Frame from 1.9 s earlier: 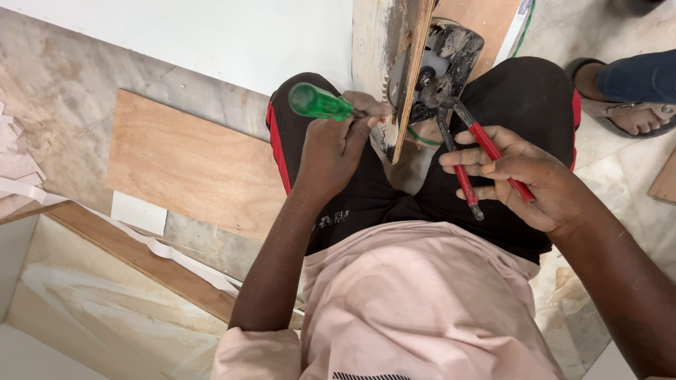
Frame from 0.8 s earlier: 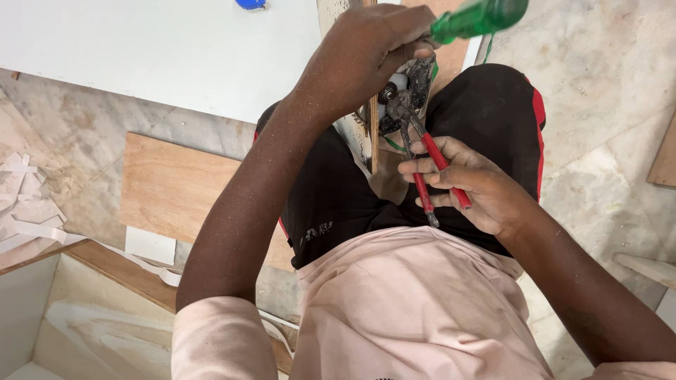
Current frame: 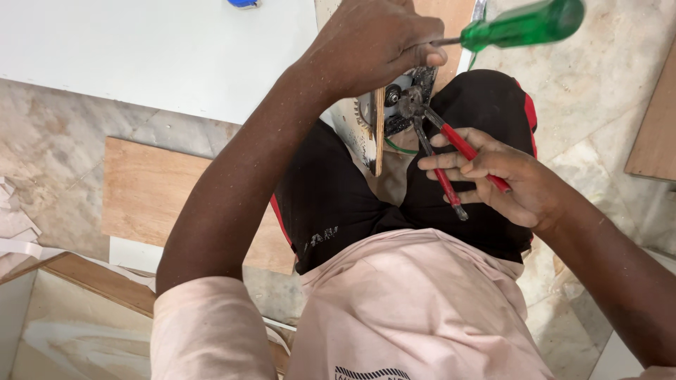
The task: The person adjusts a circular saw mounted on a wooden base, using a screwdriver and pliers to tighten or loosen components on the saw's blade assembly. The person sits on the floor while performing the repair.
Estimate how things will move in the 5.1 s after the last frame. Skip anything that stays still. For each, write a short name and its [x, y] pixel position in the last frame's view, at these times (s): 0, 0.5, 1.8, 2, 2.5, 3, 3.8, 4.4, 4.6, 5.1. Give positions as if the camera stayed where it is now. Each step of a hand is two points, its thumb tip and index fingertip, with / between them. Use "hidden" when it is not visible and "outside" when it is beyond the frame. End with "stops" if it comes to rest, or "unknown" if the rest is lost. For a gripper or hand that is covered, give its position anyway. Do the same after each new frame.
green-handled screwdriver: [486, 36] [502, 35] [525, 56] [520, 56] [517, 57] [520, 62] [532, 56] [525, 53] [526, 48] [542, 37]
red-handled pincer pliers: [429, 127] [416, 110] [448, 104] [444, 111] [445, 110] [445, 110] [448, 101] [447, 107] stops
circular saw on wooden base: [387, 84] [371, 68] [382, 40] [381, 42] [380, 41] [379, 41] [377, 36] [380, 45] [383, 48] [376, 29]
left hand: [447, 57]/[416, 55] [448, 46]/[435, 41] [464, 55]/[457, 38] [461, 56]/[456, 39] [458, 57]/[452, 41] [463, 59]/[456, 43] [471, 54]/[457, 41] [466, 53]/[457, 44] [468, 57]/[456, 45] [479, 48]/[459, 45]
right hand: [468, 166]/[437, 143] [489, 118]/[430, 120] [493, 88]/[415, 125] [484, 90]/[420, 125] [502, 118]/[458, 118] [498, 107]/[442, 110] [504, 98]/[428, 134] [498, 100]/[424, 140] [499, 109]/[426, 137] [496, 119]/[428, 156]

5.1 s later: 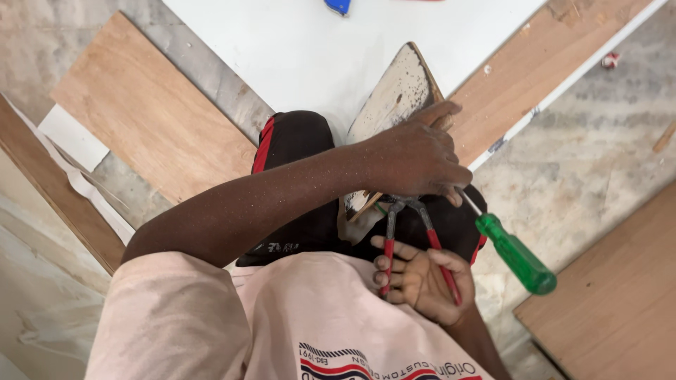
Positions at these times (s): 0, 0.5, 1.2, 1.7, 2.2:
green-handled screwdriver: [493, 230] [518, 242] [528, 234] [510, 196] [523, 180]
red-handled pincer pliers: [410, 222] [418, 231] [422, 229] [406, 216] [442, 222]
circular saw on wooden base: [401, 137] [408, 143] [406, 140] [394, 138] [389, 126]
left hand: [456, 206]/[446, 191] [470, 218]/[452, 199] [474, 215]/[459, 196] [461, 187]/[457, 172] [460, 173]/[460, 157]
right hand: [436, 254]/[377, 242] [446, 268]/[387, 248] [457, 271]/[401, 253] [438, 241]/[411, 223] [422, 262]/[418, 230]

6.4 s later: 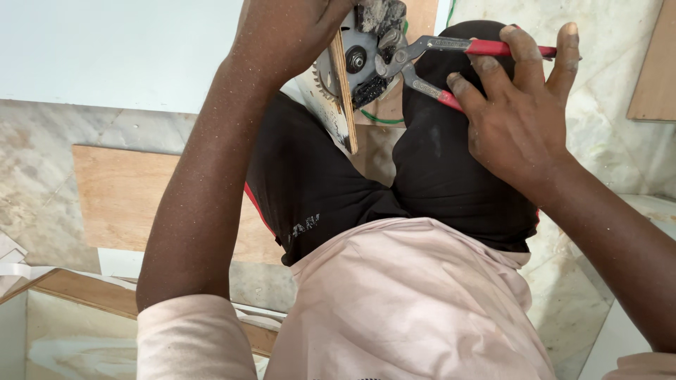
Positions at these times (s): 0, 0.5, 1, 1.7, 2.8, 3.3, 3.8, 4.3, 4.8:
red-handled pincer pliers: [435, 65] [426, 65] [418, 69] [419, 70] [418, 61] [410, 54] [412, 61] [395, 62] [397, 62]
circular saw on wooden base: hidden [346, 52] [347, 53] [353, 54] [361, 51] [359, 49] [358, 46] [356, 42] [373, 36]
right hand: [480, 104]/[467, 85] [469, 100]/[459, 81] [458, 99]/[452, 81] [457, 98]/[453, 81] [460, 100]/[476, 74] [443, 91]/[427, 56] [446, 96]/[433, 45] [428, 98]/[434, 59] [430, 100]/[442, 53]

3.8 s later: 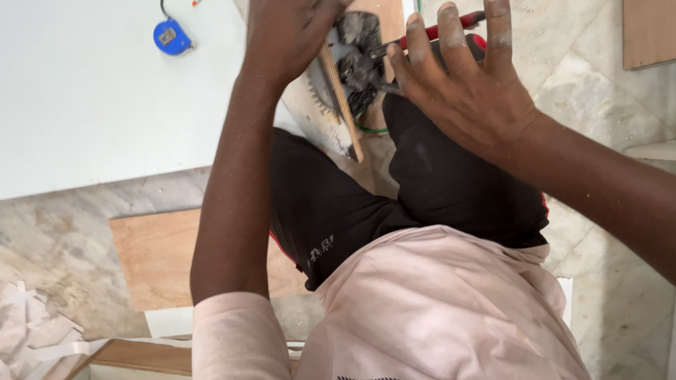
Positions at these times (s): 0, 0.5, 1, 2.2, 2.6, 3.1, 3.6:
green-handled screwdriver: hidden outside outside [392, 128] [398, 135] [388, 89] [430, 28]
red-handled pincer pliers: [386, 63] [371, 68] [372, 68] [398, 72] [401, 75] [431, 84] [379, 77]
circular saw on wooden base: [337, 65] [331, 58] [343, 49] [337, 68] [326, 63] [314, 70] [322, 86]
right hand: [425, 86]/[399, 45] [409, 92]/[404, 57] [412, 93]/[409, 50] [439, 88]/[429, 74] [441, 84]/[426, 61] [448, 131]/[433, 98] [424, 114]/[431, 109]

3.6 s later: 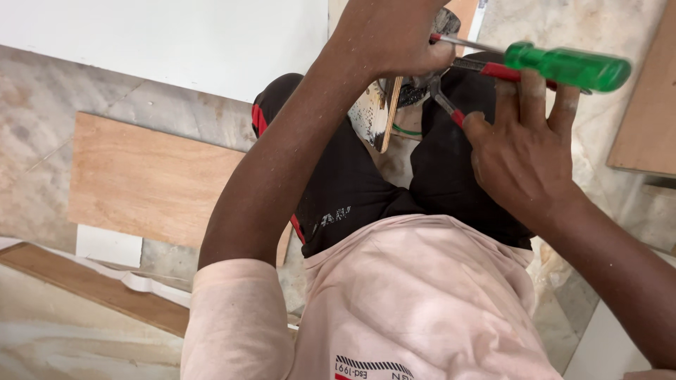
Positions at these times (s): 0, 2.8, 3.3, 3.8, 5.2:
green-handled screwdriver: [526, 58] hidden hidden hidden [600, 25]
red-handled pincer pliers: [459, 82] [456, 98] [448, 102] [466, 107] [584, 122]
right hand: [486, 133]/[494, 131] [495, 125]/[490, 68] [495, 137]/[482, 127] [475, 128]/[457, 110] [563, 173]/[566, 128]

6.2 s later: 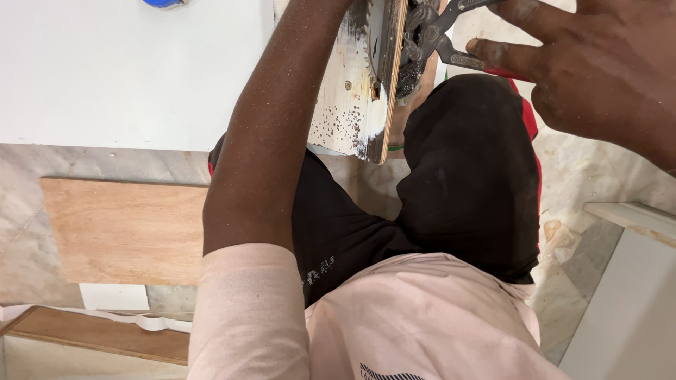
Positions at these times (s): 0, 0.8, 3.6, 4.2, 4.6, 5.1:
green-handled screwdriver: hidden hidden hidden [394, 118] [419, 88] [442, 150]
red-handled pincer pliers: [465, 30] [469, 26] [470, 59] [468, 113] [435, 124] [425, 128]
right hand: [545, 67]/[482, 51] [555, 51]/[557, 4] [497, 114]/[483, 92] [495, 170]/[474, 151] [462, 168]/[435, 152] [468, 163]/[434, 151]

